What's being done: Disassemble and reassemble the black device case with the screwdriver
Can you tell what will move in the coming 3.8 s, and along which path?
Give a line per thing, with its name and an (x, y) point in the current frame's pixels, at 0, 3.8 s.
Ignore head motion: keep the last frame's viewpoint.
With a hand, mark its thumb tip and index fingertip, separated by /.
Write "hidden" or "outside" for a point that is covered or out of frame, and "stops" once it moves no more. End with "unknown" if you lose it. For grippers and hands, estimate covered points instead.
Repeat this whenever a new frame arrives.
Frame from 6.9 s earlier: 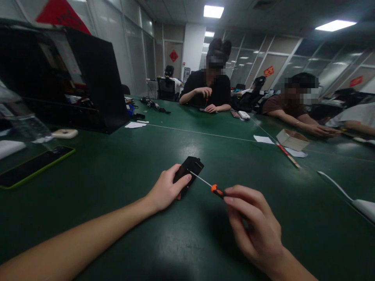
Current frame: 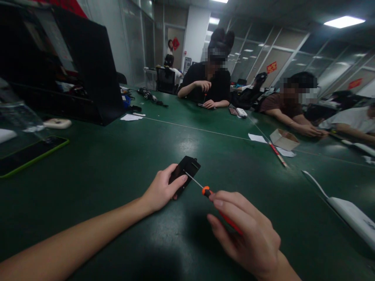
orange and black screwdriver: (213, 197) (235, 236)
right hand: (215, 214)/(212, 205) (218, 201)/(203, 193)

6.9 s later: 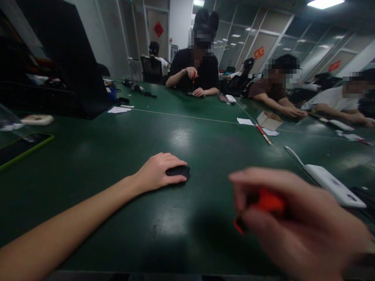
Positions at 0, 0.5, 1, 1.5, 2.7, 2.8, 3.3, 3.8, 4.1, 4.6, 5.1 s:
orange and black screwdriver: (253, 212) (220, 159) (219, 160) (201, 170) (215, 164) (213, 164) (211, 164) (196, 166) (199, 166) (193, 167) (189, 166)
right hand: (231, 174)/(227, 163) (224, 147)/(226, 140) (224, 146)/(226, 143) (209, 151)/(209, 159) (226, 147)/(224, 155) (223, 147)/(221, 155) (213, 153)/(213, 161) (197, 170)/(197, 166) (202, 169)/(199, 164) (195, 171)/(192, 166) (193, 171)/(188, 166)

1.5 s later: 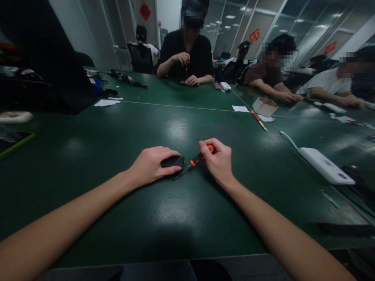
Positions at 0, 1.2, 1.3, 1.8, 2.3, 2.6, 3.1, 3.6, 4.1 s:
orange and black screwdriver: (196, 160) (210, 152) (208, 153) (206, 154) (191, 156) (194, 156) (188, 158) (184, 157) (194, 156)
right hand: (203, 140)/(204, 147) (221, 134)/(219, 143) (218, 135)/(217, 143) (208, 142)/(209, 150) (192, 160)/(192, 156) (197, 159)/(194, 154) (190, 161)/(187, 157) (188, 161)/(184, 156) (194, 160)/(195, 158)

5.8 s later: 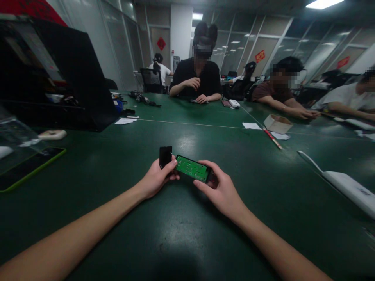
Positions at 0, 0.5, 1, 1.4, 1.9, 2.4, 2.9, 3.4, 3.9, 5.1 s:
black device case body with green circuit board: (192, 169) (192, 170) (194, 173) (193, 177) (197, 180) (194, 180) (192, 182) (191, 181) (190, 176) (190, 174)
black device case cover: (165, 158) (166, 159) (161, 156) (168, 164) (186, 185) (187, 181) (188, 181) (188, 179) (191, 174) (191, 171)
left hand: (179, 161)/(177, 162) (178, 161)/(175, 162) (154, 142)/(170, 150) (166, 160)/(179, 160) (189, 195)/(196, 177) (188, 193)/(197, 166) (189, 199)/(198, 170) (189, 194)/(195, 165) (187, 182)/(192, 165) (176, 163)/(185, 163)
right hand: (195, 182)/(197, 164) (200, 174)/(198, 163) (202, 174)/(201, 166) (199, 178)/(199, 170) (198, 182)/(196, 172) (198, 182)/(196, 172) (196, 186)/(193, 173) (197, 180)/(194, 170) (203, 171)/(196, 167) (205, 168)/(198, 163)

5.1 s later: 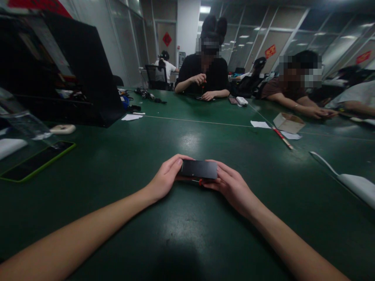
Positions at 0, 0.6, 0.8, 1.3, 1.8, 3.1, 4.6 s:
black device case body with green circuit board: (197, 172) (197, 172) (196, 173) (200, 171) (197, 177) (195, 187) (193, 182)
black device case cover: (199, 169) (198, 171) (197, 171) (201, 169) (197, 176) (195, 184) (193, 180)
left hand: (183, 160)/(193, 160) (194, 173)/(195, 160) (194, 172)/(194, 162) (186, 161)/(194, 156) (184, 163)/(194, 163) (203, 194)/(202, 163) (205, 191)/(203, 175)
right hand: (214, 166)/(206, 161) (216, 166)/(208, 160) (215, 166)/(206, 160) (215, 168)/(210, 160) (205, 176)/(201, 166) (207, 183)/(206, 174) (204, 184)/(197, 169)

